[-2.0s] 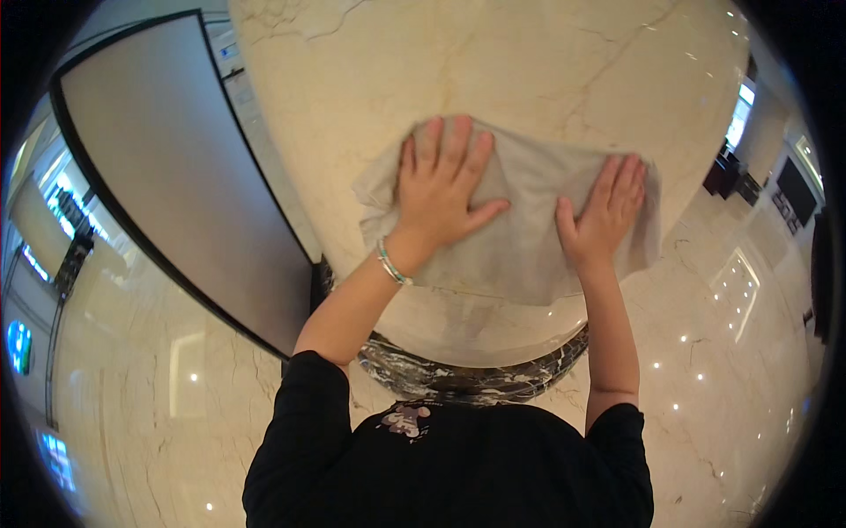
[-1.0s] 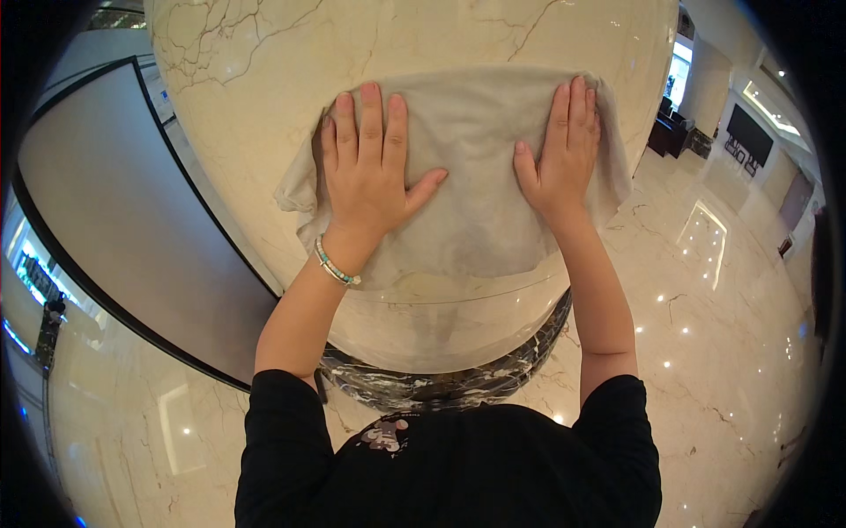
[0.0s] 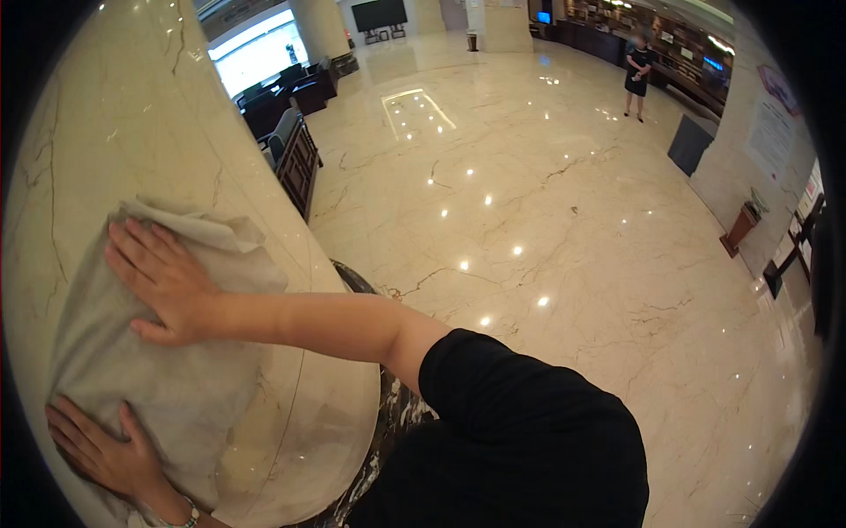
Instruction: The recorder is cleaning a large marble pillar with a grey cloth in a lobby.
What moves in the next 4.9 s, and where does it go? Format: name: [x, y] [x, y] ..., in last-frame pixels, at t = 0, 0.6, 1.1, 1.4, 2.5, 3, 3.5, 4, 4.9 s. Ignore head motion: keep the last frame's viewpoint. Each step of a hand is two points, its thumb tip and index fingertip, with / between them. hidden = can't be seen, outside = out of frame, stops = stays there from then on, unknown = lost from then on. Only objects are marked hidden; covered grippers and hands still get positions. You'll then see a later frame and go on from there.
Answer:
grey cloth: [165, 363] [171, 360] [160, 365] [148, 366] [109, 354] [120, 362] [105, 359] [108, 358] [92, 341]
right hand: [141, 331]/[111, 250] [127, 280]/[110, 230] [123, 237]/[127, 225] [104, 215]/[107, 203] [91, 285]/[68, 206] [113, 303]/[85, 225] [92, 275]/[63, 197] [97, 287]/[71, 199] [69, 252]/[50, 161]

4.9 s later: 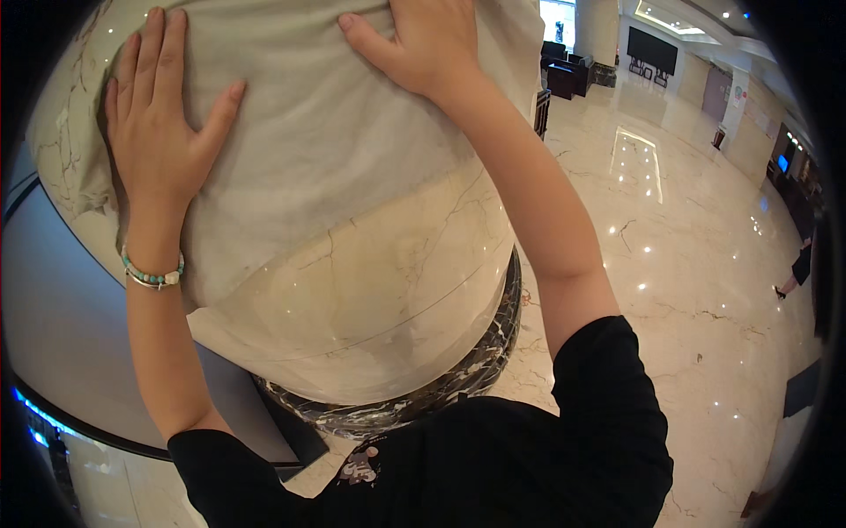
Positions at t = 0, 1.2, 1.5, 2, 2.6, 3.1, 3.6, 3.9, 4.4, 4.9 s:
grey cloth: [307, 112] [290, 109] [290, 134] [349, 177] [336, 197] [335, 229] [323, 74] [343, 71] [364, 107] outside
left hand: [231, 78]/[189, 8] [242, 60]/outside [251, 97]/[172, 33] unknown
right hand: [347, 23]/outside [364, 4]/outside [364, 30]/outside [390, 110]/[412, 41] [405, 109]/[424, 47] [391, 144]/[410, 79] outside outside [400, 61]/outside outside

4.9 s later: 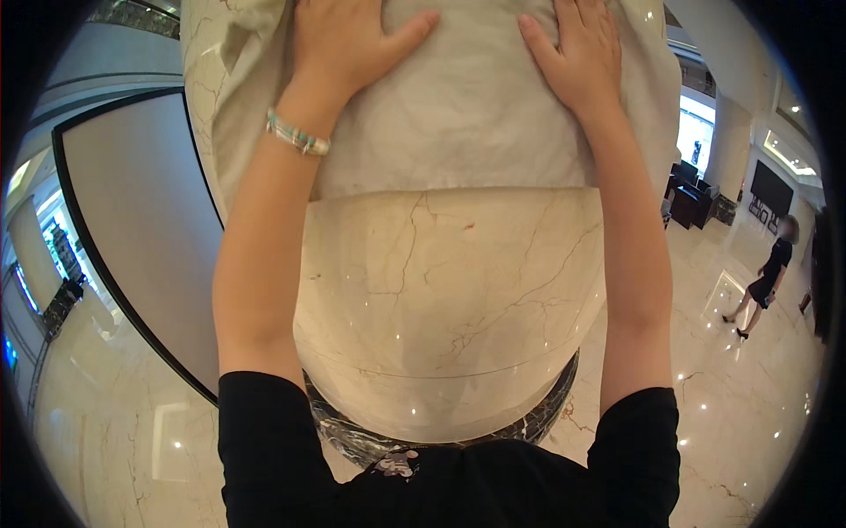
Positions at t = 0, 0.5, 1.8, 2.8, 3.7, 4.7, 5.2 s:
grey cloth: [456, 73] [454, 184] [473, 179] [461, 193] [462, 218] [458, 217] [462, 149]
left hand: [425, 13]/outside [422, 162]/[410, 99] [378, 85]/[367, 54] [360, 89]/[357, 75] [362, 141]/[356, 128] [361, 138]/[357, 127] [372, 32]/[365, 28]
right hand: [529, 23]/outside [517, 153]/[551, 100] [578, 112]/[601, 92] [579, 122]/[584, 112] [557, 153]/[569, 138] [560, 147]/[569, 132] [589, 72]/[598, 56]

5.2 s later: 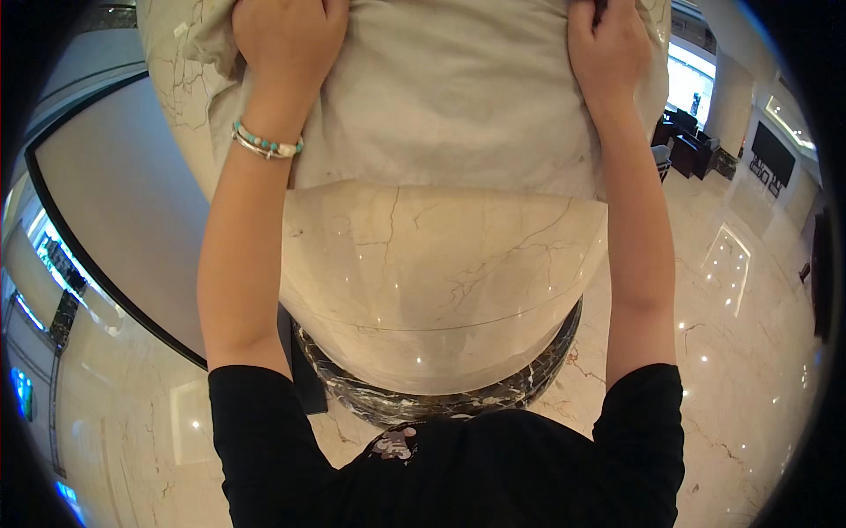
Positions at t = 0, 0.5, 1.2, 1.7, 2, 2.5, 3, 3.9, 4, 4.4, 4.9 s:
grey cloth: [449, 79] [455, 179] [449, 97] [467, 204] [483, 208] [539, 71] [544, 162] [531, 55] [533, 77] [533, 138] [534, 57]
left hand: outside [352, 109]/[351, 98] outside [385, 156]/[381, 143] [389, 164]/[390, 146] outside [439, 101]/[438, 86] outside outside [441, 51]/[436, 45] outside
right hand: outside [569, 110]/[578, 89] [592, 2]/outside [583, 131]/[592, 117] [578, 140]/[587, 127] [624, 8]/outside [609, 95]/[618, 81] [636, 6]/outside [630, 23]/[635, 7] [616, 82]/[621, 63] [637, 6]/outside

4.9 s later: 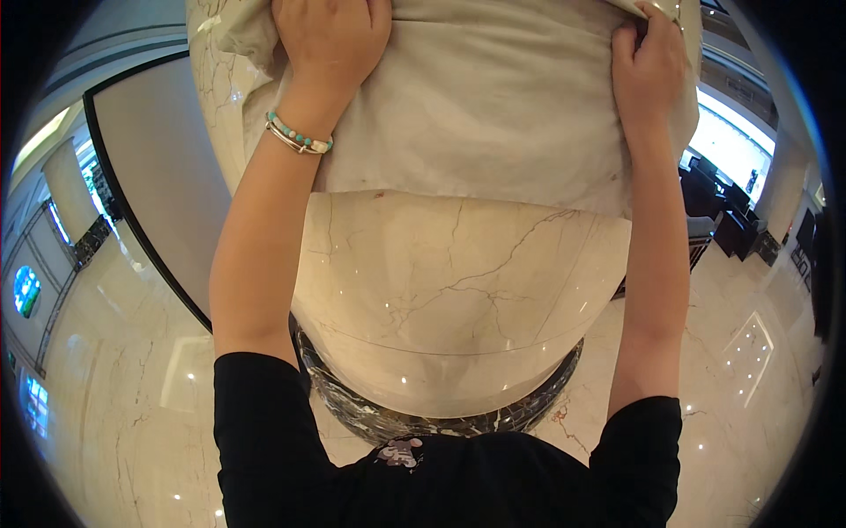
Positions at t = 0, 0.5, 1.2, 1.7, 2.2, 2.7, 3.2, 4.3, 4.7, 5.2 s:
grey cloth: [482, 90] [484, 179] [492, 110] [488, 168] [483, 75] [476, 243] [462, 260] [467, 328] [371, 490] outside
left hand: outside [376, 95]/[375, 74] outside [378, 70]/[376, 53] outside [371, 184]/[370, 168] [374, 194]/[372, 179] [418, 307]/[416, 296] [326, 495]/[326, 490] outside
right hand: [635, 28]/[644, 7] [607, 123]/[615, 104] [626, 38]/[645, 26] [613, 99]/[621, 81] [633, 1]/outside [588, 187]/[596, 173] [580, 202]/[586, 186] [567, 271]/[576, 258] [424, 476]/[427, 467] outside

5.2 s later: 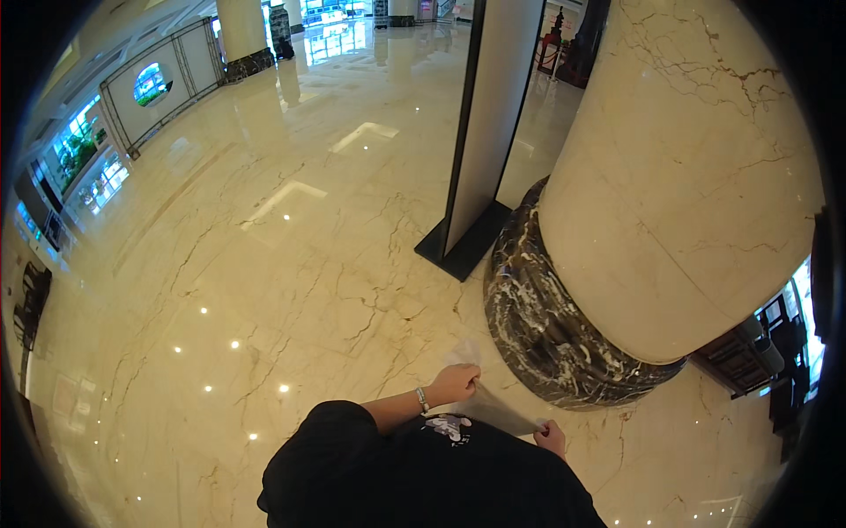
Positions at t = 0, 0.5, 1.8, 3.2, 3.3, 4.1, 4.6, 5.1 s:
grey cloth: [496, 409] [392, 404] [417, 426] [457, 426] [457, 426] [463, 426] [456, 423] [475, 433]
left hand: [473, 383]/[476, 377] [366, 392]/[367, 386] [378, 411]/[381, 403] [384, 409]/[384, 409] [384, 408]/[383, 409] [381, 404]/[381, 405] stops
right hand: [535, 431]/[541, 429] [442, 439]/[450, 440] [449, 440]/[458, 436] [453, 448]/[462, 443] [455, 450]/[464, 445] [466, 452]/[473, 447] [452, 445]/[460, 440] [465, 451]/[472, 445]

